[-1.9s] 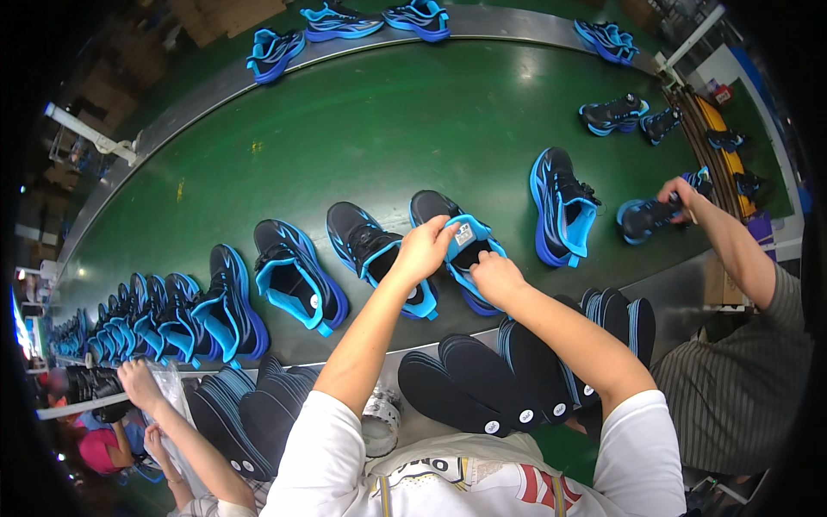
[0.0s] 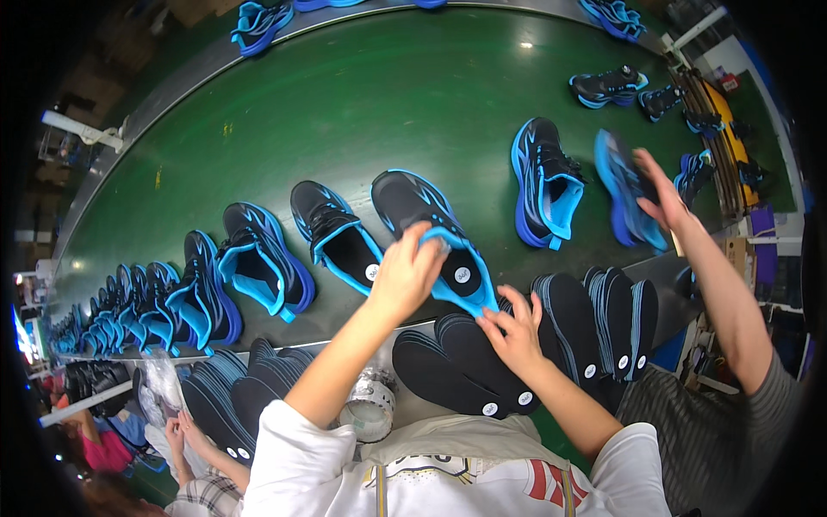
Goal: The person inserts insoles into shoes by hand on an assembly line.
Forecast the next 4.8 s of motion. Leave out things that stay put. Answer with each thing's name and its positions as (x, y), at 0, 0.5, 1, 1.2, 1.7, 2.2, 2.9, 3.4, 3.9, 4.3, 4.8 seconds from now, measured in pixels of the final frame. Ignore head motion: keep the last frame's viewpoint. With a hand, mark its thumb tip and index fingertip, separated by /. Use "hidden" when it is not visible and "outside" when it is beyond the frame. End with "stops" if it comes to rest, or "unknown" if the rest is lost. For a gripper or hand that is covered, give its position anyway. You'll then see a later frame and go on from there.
black and blue sneaker: (433, 240) (424, 224) stops
black and blue sneaker: (545, 184) (545, 184) (545, 187) (539, 185) (497, 216) (501, 216) (499, 215) (494, 214) (494, 214) (494, 211) (500, 224)
black insole with round sticker: (457, 270) (475, 263) (475, 263) (475, 263) (475, 263) (475, 263) hidden hidden hidden hidden hidden
black insole with round sticker: hidden hidden (534, 335) (534, 335) (557, 334) (515, 225) (509, 222) (504, 220) (504, 218) (507, 231) (522, 262)
left hand: (441, 260)/(436, 246) (367, 119)/(359, 127) (556, 185)/(556, 145) (547, 160)/(532, 139) (500, 173)/(482, 187) (501, 173)/(489, 195) (507, 178)/(492, 181) (508, 182)/(498, 190) (512, 180)/(491, 183) (506, 197)/(505, 170) (519, 259)/(516, 253)
right hand: (481, 324)/(486, 315) (491, 313)/(497, 284) (536, 382)/(553, 354) (538, 380)/(552, 355) (570, 381)/(576, 352) (536, 245)/(540, 247) (522, 258)/(528, 251) (506, 245)/(508, 243) (514, 252)/(515, 248) (506, 273)/(520, 266) (531, 318)/(533, 301)

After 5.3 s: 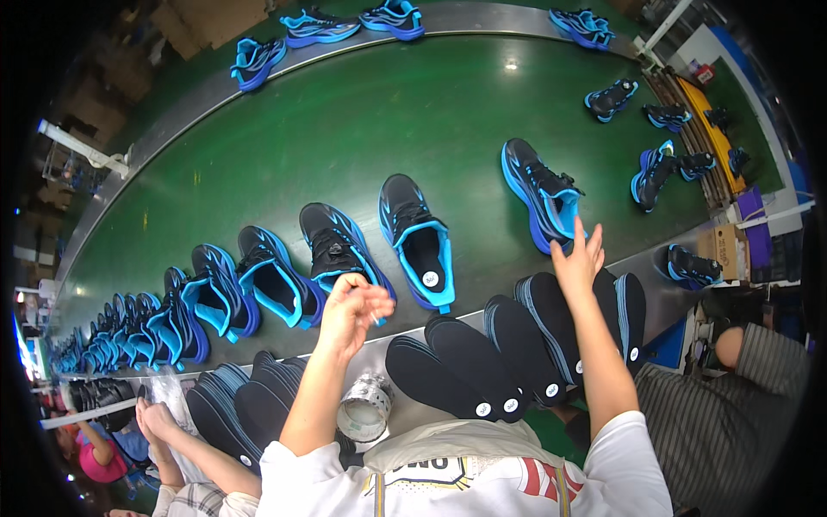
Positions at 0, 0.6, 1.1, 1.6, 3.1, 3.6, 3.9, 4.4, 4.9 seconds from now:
black and blue sneaker: (543, 196) (469, 230) (459, 228) (475, 226) (473, 231) stops
black insole with round sticker: hidden (562, 319) (574, 309) (525, 267) (482, 242) (483, 241) (489, 242) (502, 255) (494, 247)
left hand: (368, 295)/(366, 287) (445, 250)/(446, 227) (477, 225)/(471, 202) (478, 188)/(464, 199) (476, 199)/(462, 215) (475, 208)/(468, 195) (479, 227)/(470, 209) (478, 242)/(472, 238) (459, 213)/(453, 210)
right hand: (554, 244)/(574, 222) (536, 309)/(546, 289) (587, 346)/(597, 339) (524, 271)/(532, 274) (490, 264)/(491, 261) (493, 271)/(500, 270) (490, 281)/(500, 279) (514, 307)/(515, 301) (617, 314)/(621, 297)

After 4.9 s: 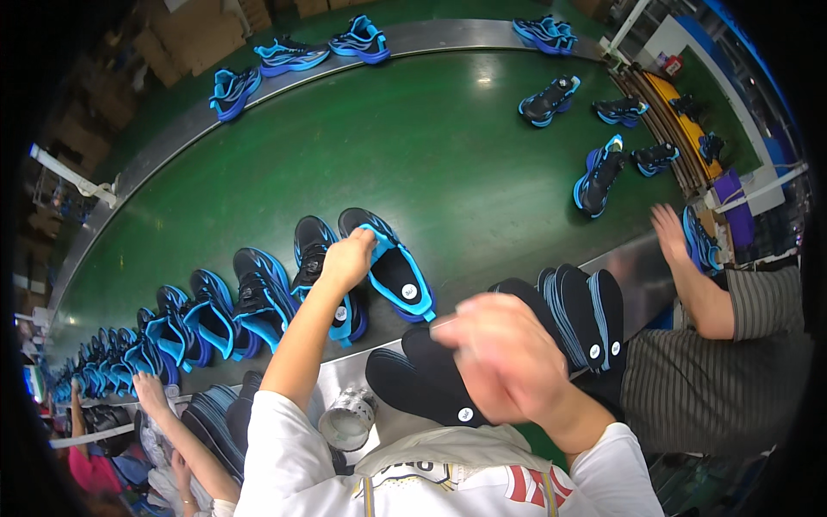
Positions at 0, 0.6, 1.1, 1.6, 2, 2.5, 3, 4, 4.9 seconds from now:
black and blue sneaker: hidden hidden hidden hidden hidden (587, 178) (539, 192) (471, 218) (473, 225)
black insole with round sticker: hidden hidden hidden hidden hidden hidden hidden (533, 330) (481, 226)
left hand: (371, 244)/(366, 241) (310, 378)/(306, 387) (360, 412)/(359, 402) (375, 412)/(374, 405) (373, 397)/(372, 393) (372, 390)/(368, 401) (441, 303)/(438, 299) (460, 187)/(445, 182) (460, 202)/(446, 195)
right hand: (453, 363)/(445, 346) (600, 405)/(613, 411) (498, 374)/(500, 352) (501, 371)/(503, 350) (502, 371)/(504, 351) (519, 344)/(525, 321) (541, 228)/(548, 221) (540, 373)/(552, 348) (496, 241)/(499, 241)

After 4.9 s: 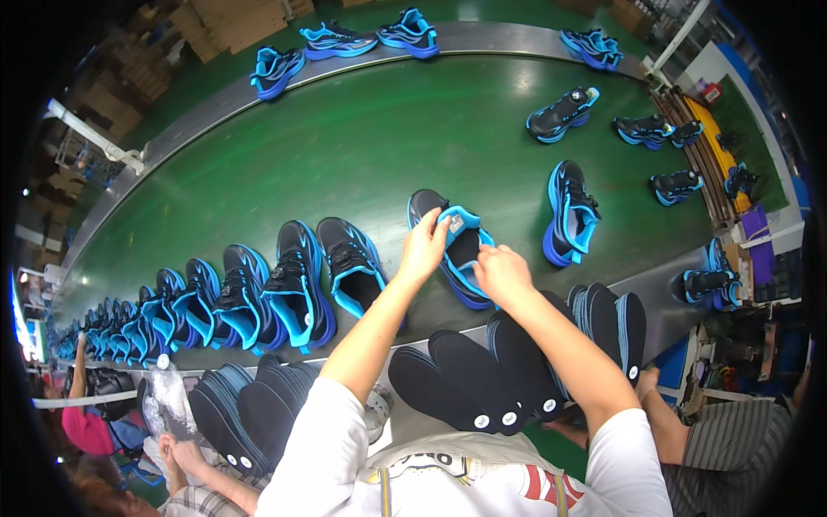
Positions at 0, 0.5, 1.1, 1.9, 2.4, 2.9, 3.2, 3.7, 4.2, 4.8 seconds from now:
black and blue sneaker: (570, 213) (570, 213) (570, 213) (570, 213) (570, 213) (570, 213) (570, 213) (570, 213) (570, 213) (511, 236)
black insole with round sticker: (465, 249) (469, 256) (467, 257) (468, 262) (475, 259) (483, 285) (485, 280) (476, 264) (473, 263) (469, 268)
left hand: (447, 221)/(436, 211) (462, 221)/(448, 207) (453, 217)/(447, 225) (463, 224)/(451, 233) (464, 225)/(454, 228) (477, 235)/(463, 221) (474, 237)/(465, 217) (468, 236)/(458, 206) (456, 240)/(450, 222) (444, 237)/(432, 214)
right hand: (479, 267)/(483, 267) (478, 291)/(488, 269) (465, 277)/(471, 274) (475, 280)/(474, 277) (485, 285)/(479, 282) (452, 271)/(443, 262) (460, 271)/(455, 266) (495, 294)/(497, 287) (523, 301)/(535, 279) (546, 313)/(551, 282)

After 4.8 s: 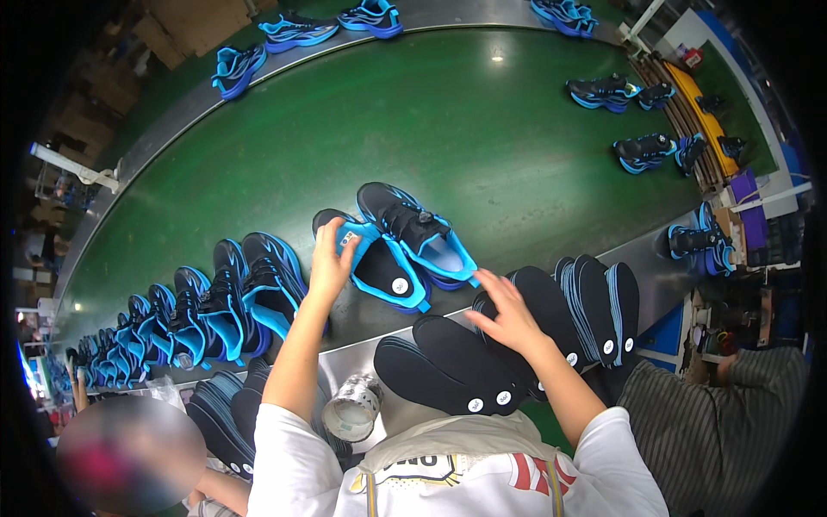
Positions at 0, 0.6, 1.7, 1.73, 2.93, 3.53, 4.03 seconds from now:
black and blue sneaker: (371, 261) (346, 244) stops
black and blue sneaker: (417, 235) (416, 236) (440, 232) (441, 233) (440, 236) (449, 237) (426, 224)
black insole with round sticker: (384, 270) (355, 259) stops
black insole with round sticker: (548, 314) (565, 308) (456, 245) (458, 245) (452, 245) (468, 261) (437, 230)
left hand: (356, 240)/(340, 217) (431, 244)/(419, 201) (435, 200)/(426, 195) (436, 201)/(426, 195) (429, 210)/(426, 195) (453, 247)/(452, 233) (418, 189)/(409, 186)
right hand: (474, 313)/(479, 278) (572, 349)/(583, 337) (470, 277)/(483, 262) (470, 276)/(482, 264) (466, 275)/(476, 274) (495, 312)/(496, 300) (541, 218)/(560, 194)

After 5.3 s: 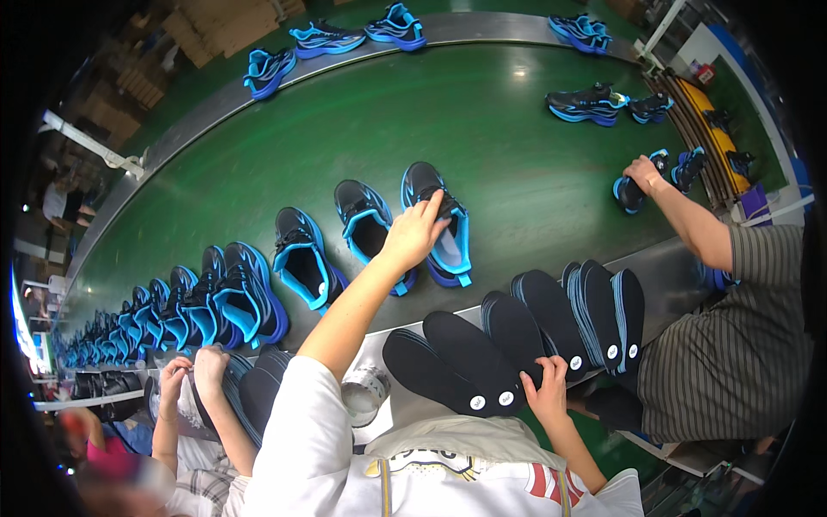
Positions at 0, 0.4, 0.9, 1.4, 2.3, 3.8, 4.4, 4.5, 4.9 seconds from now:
black and blue sneaker: (437, 225) (446, 226) (459, 235) (452, 234) (455, 236) (457, 228) (465, 231) (468, 234) (453, 226)
black insole with round sticker: (516, 339) (530, 338) (479, 247) (467, 244) (466, 242) (470, 252) (468, 251) (467, 256) (440, 244)
left hand: (446, 222)/(437, 189) (429, 184)/(426, 195) (450, 204)/(437, 202) (450, 207)/(438, 206) (445, 208)/(443, 215) (457, 234)/(447, 216) (452, 237)/(441, 215) (449, 232)/(439, 209) (428, 213)/(420, 209)
right hand: (525, 377)/(540, 359) (545, 386)/(553, 353) (506, 270)/(511, 268) (467, 269)/(479, 251) (472, 266)/(475, 265) (482, 300)/(480, 285) (477, 303)/(469, 264) (516, 279)/(513, 254) (603, 232)/(608, 225)

